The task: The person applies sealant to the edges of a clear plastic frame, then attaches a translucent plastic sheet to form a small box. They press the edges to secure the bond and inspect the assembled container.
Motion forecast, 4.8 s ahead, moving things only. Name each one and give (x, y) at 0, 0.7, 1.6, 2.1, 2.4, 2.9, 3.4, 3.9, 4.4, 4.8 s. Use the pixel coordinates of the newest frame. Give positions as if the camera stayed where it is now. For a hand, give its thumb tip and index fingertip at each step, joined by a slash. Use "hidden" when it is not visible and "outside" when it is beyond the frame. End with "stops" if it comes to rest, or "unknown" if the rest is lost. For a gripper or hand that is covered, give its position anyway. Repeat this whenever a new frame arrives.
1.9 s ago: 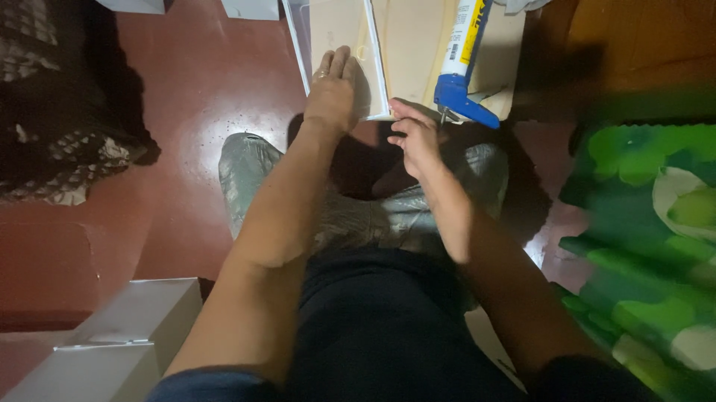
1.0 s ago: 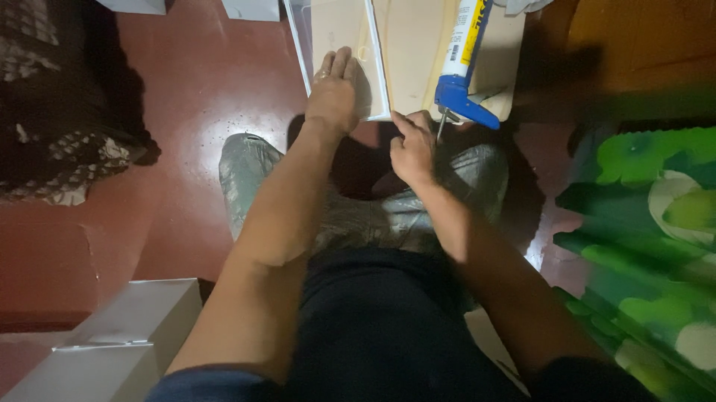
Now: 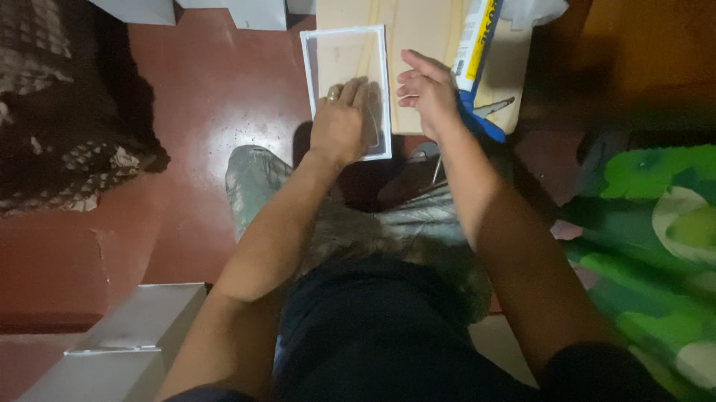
clear plastic panel with white frame: (348, 94) (347, 94) (347, 93) (345, 86) (347, 77) stops
crumpled white tissue: (537, 11) (537, 11) (537, 11) (537, 11) (537, 11) (535, 41) (415, 139) (406, 147) (435, 136) (436, 74)
left hand: (366, 141)/(362, 85) (364, 122)/(355, 71) (361, 116)/(356, 71) (361, 89)/(357, 66) (370, 93)/(370, 47) (453, 94)/(435, 45) (416, 122)/(427, 116) (396, 140)/(396, 117) (423, 112)/(383, 97) (335, 73)/(301, 78)
right hand: (411, 81)/(406, 53) (390, 60)/(382, 25) (392, 58)/(384, 25) (430, 59)/(431, 36) (508, 19)/outside (553, 36)/(539, 29) (416, 148)/(416, 131) (409, 164)/(406, 165) (418, 142)/(426, 137) (417, 70)/(430, 71)

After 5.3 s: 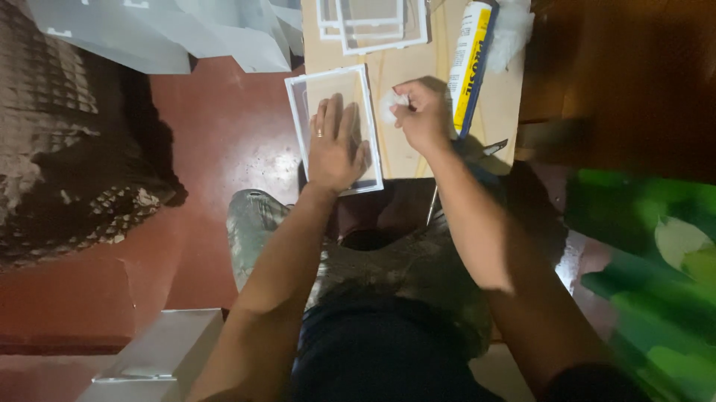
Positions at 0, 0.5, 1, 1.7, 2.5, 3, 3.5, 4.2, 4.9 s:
crumpled white tissue: (393, 106) (376, 71) (371, 107) (385, 168) (395, 148) (378, 166) (394, 196) (442, 145) (466, 113)
left hand: (364, 144)/(350, 104) (358, 154)/(349, 109) (359, 151)/(347, 107) (360, 148)/(345, 104) (361, 148)/(345, 106) (360, 147)/(344, 105) (361, 147)/(346, 103) (360, 145)/(346, 100) (316, 162)/(287, 135)
right hand: (390, 108)/(391, 89) (374, 74)/(375, 62) (372, 104)/(373, 100) (386, 167)/(380, 162) (393, 151)/(391, 138) (382, 172)/(373, 166) (399, 200)/(392, 193) (443, 143)/(450, 148) (488, 88)/(471, 72)

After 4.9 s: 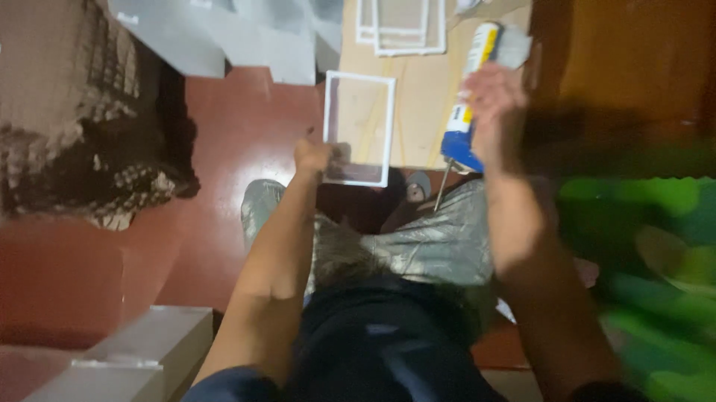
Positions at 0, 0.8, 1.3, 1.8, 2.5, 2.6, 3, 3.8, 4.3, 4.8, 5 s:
clear plastic panel with white frame: (358, 128) (378, 138) (296, 104) (226, 94) (188, 73) (181, 81) (183, 147) (115, 214) (184, 167) (176, 188) (171, 195)
crumpled white tissue: (473, 111) (497, 84) (497, 84) (497, 84) hidden hidden hidden hidden hidden hidden hidden
translucent folded plastic box body: (173, 36) (173, 36) (173, 36) (173, 36) (143, 173) (110, 188) (79, 279) (83, 325) (157, 268) (161, 252) (187, 246)
left hand: (337, 149)/(313, 127) (349, 169)/(324, 127) (210, 118)/(196, 118) (132, 117)/(123, 103) (243, 157)/(247, 160) (219, 164)/(211, 160) (140, 251)/(96, 240) (180, 286)/(149, 299) (218, 226)/(208, 236) (210, 253)/(186, 243) (213, 249)/(203, 239)
right hand: (496, 75)/(481, 66) (439, 136)/(370, 95) (307, 59)/(276, 64) (204, 54)/(227, 72) (166, 33)/(185, 65) (162, 44)/(172, 73) (164, 114)/(167, 136) (88, 201)/(116, 212) (159, 152)/(171, 171) (177, 154)/(158, 185) (172, 168)/(155, 196)

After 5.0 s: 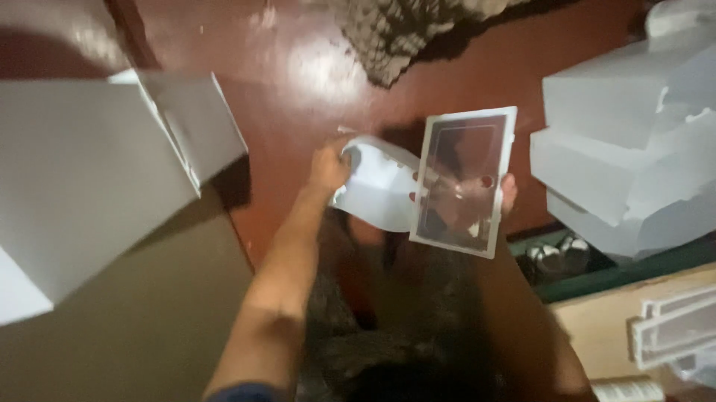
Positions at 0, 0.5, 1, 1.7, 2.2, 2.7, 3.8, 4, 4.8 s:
clear plastic panel with white frame: (463, 181) (449, 145) (448, 154) (434, 150) (431, 128) (429, 136) (408, 133) (404, 130) (394, 144)
translucent folded plastic box body: (378, 184) (400, 161) (399, 155) (403, 149) (389, 149) (385, 149) (393, 136) (387, 135) (395, 119)
left hand: (347, 159)/(353, 141) (350, 152)/(356, 122) (361, 130)/(371, 145) (342, 113)/(352, 138) (342, 147)/(348, 129) (344, 138)/(332, 115) (322, 162)/(317, 141) (368, 191)/(328, 173) (366, 155)/(324, 143)
right hand: (507, 185)/(449, 152) (484, 147)/(435, 104) (483, 171)/(435, 117) (482, 154)/(418, 111) (474, 131)/(413, 96) (479, 136)/(412, 107) (419, 169)/(386, 112) (419, 163)/(381, 106) (406, 185)/(371, 138)

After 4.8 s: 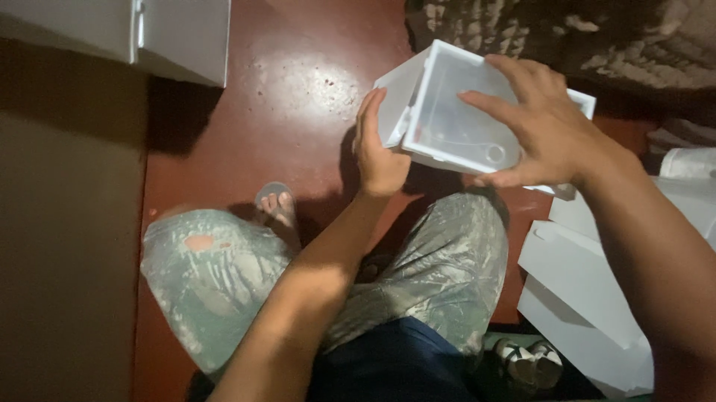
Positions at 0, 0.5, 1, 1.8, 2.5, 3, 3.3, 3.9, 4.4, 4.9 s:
clear plastic panel with white frame: (498, 117) (496, 116) (500, 115) (493, 106) (492, 107) (495, 108) (492, 105) (488, 104) (483, 111) (486, 114)
left hand: (424, 133)/(382, 88) (419, 127)/(382, 87) (419, 127)/(383, 88) (427, 152)/(380, 101) (433, 154)/(376, 102) (429, 151)/(370, 101) (427, 149)/(371, 100) (409, 117)/(371, 79) (401, 109)/(372, 69) (406, 115)/(377, 73)
right hand: (481, 185)/(466, 99) (482, 179)/(465, 96) (488, 177)/(467, 96) (466, 173)/(448, 103) (472, 175)/(450, 106) (472, 176)/(451, 111) (474, 173)/(452, 107) (459, 173)/(456, 97) (436, 167)/(447, 88) (440, 167)/(446, 91)

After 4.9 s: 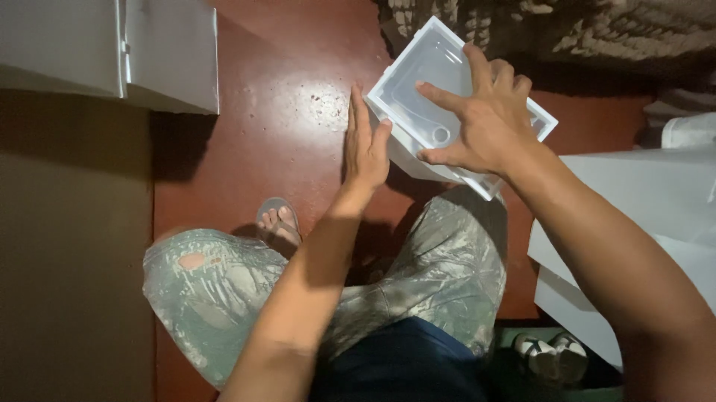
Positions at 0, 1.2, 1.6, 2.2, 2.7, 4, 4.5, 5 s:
clear plastic panel with white frame: (461, 108) (465, 106) (464, 107) (461, 103) (466, 103) (446, 86) (447, 79) (443, 72)
translucent folded plastic box body: (434, 128) (425, 132) (424, 135) (424, 134) (426, 135) (444, 98) (448, 94) (446, 88)
left hand: (386, 120)/(354, 84) (423, 135)/(354, 85) (409, 138)/(360, 87) (404, 143)/(366, 87) (409, 135)/(365, 87) (430, 89)/(402, 21) (438, 134)/(422, 36) (434, 144)/(433, 34)
right hand: (425, 166)/(420, 92) (437, 163)/(421, 85) (434, 164)/(421, 92) (430, 159)/(422, 87) (434, 161)/(422, 90) (445, 162)/(489, 126) (440, 145)/(499, 91) (462, 128)/(475, 118)

